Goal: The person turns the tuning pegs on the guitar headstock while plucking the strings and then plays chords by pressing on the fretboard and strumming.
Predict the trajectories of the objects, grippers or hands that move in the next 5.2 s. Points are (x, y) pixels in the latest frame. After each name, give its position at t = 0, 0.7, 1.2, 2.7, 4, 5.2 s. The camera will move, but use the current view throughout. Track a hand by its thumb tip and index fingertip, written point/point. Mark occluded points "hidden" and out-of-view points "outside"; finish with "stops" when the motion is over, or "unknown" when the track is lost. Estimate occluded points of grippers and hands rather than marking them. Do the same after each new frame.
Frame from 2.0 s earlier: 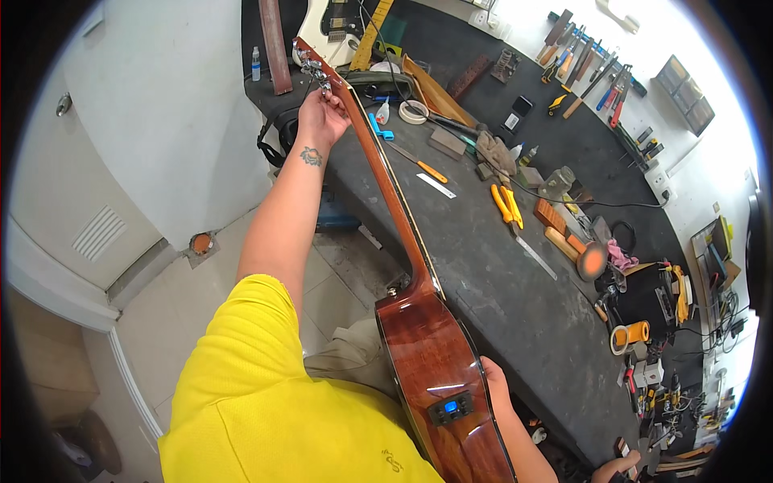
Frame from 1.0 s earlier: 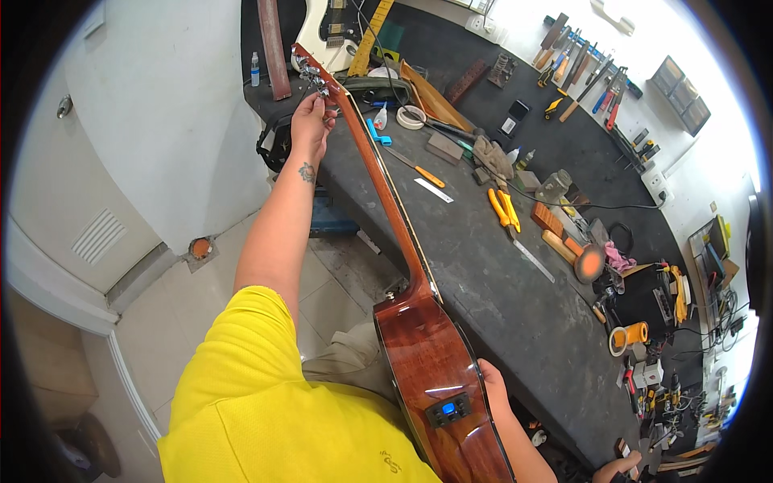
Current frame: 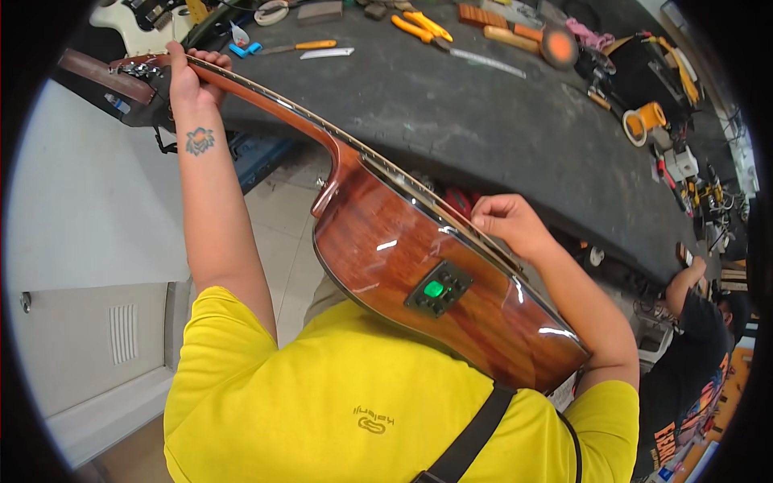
left hand: (168, 44)/(193, 51) (168, 46)/(195, 51) (139, 50)/(133, 67) (127, 49)/(122, 59) (124, 52)/(117, 62) (112, 55)/(107, 75)

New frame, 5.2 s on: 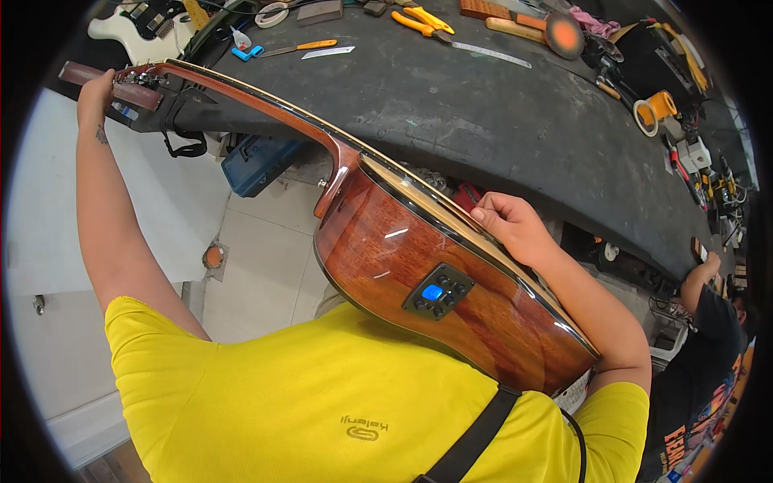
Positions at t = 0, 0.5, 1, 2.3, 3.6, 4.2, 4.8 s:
left hand: (112, 69)/(109, 88) (112, 68)/(109, 84) (109, 67)/(109, 87) (125, 60)/(114, 80) (137, 80)/(147, 71) stops

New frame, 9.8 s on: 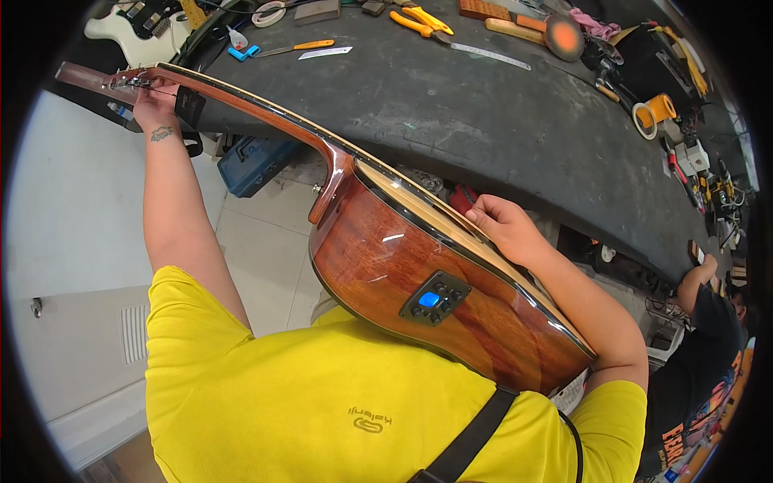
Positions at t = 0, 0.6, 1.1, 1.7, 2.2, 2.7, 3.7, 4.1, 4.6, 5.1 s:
brown acoustic guitar: (376, 221) (377, 221) (376, 222) (378, 221) (383, 223) (383, 223) (405, 207) stops
left hand: (141, 85)/(152, 69) (152, 84)/(159, 74) (158, 80)/(165, 68) (158, 79)/(166, 68) (156, 80)/(166, 71) (156, 80)/(167, 73) (205, 77)/(225, 71) (172, 83)/(169, 80) (166, 81)/(167, 73) (162, 82)/(166, 70)

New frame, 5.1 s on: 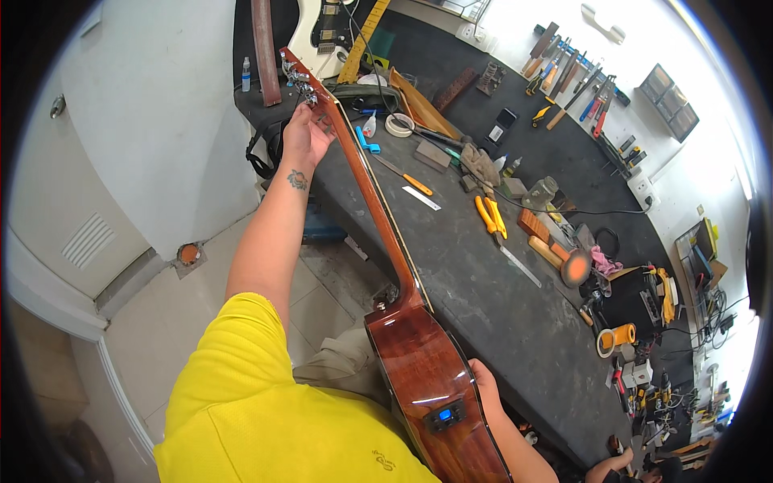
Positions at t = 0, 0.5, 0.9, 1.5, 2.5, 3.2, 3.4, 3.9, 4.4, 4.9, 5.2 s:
brown acoustic guitar: (414, 345) (413, 346) (409, 352) (401, 351) (406, 355) (387, 349) (382, 346) (375, 345) (376, 345) (372, 343) (387, 348)
left hand: (306, 101)/(317, 96) (302, 97)/(314, 100) (369, 142)/(376, 157) (365, 137)/(389, 159) (301, 96)/(314, 99) (293, 86)/(305, 86) (299, 94)/(307, 93) (304, 90)/(301, 89) (302, 90)/(303, 87) (297, 91)/(300, 89) (307, 95)/(307, 91)

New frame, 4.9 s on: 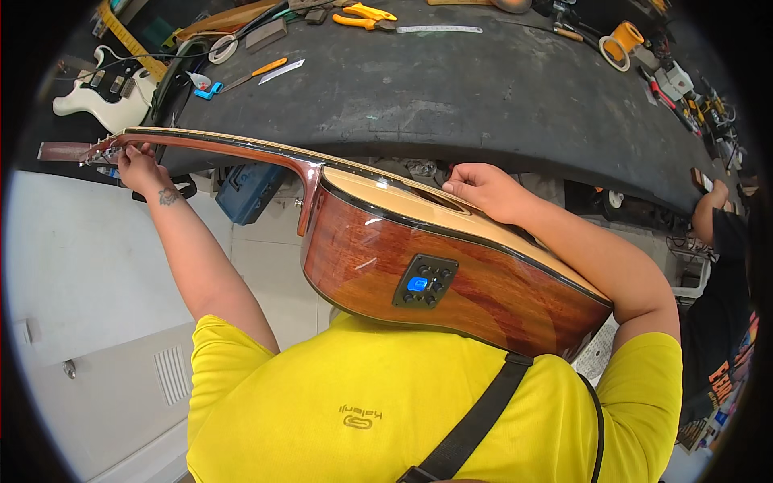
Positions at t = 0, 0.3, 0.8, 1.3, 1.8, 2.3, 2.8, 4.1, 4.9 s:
brown acoustic guitar: (360, 223) (373, 216) (372, 212) (371, 213) (363, 215) (365, 211) (367, 210) (366, 217) (364, 216)
left hand: (130, 141)/(131, 137) (136, 134)/(133, 133) (132, 140)/(151, 115) (187, 105)/(198, 106) (146, 126)/(168, 111) (137, 134)/(159, 123) (140, 130)/(158, 125) (144, 126)/(159, 129) (149, 115)/(160, 118)
right hand: (445, 183)/(459, 195) (449, 182)/(463, 192) (453, 182)/(464, 190) (456, 183)/(464, 192) (458, 187)/(465, 189) (475, 187)/(479, 190) (474, 183)/(473, 188) (476, 188)/(477, 187) (476, 182)/(484, 187)

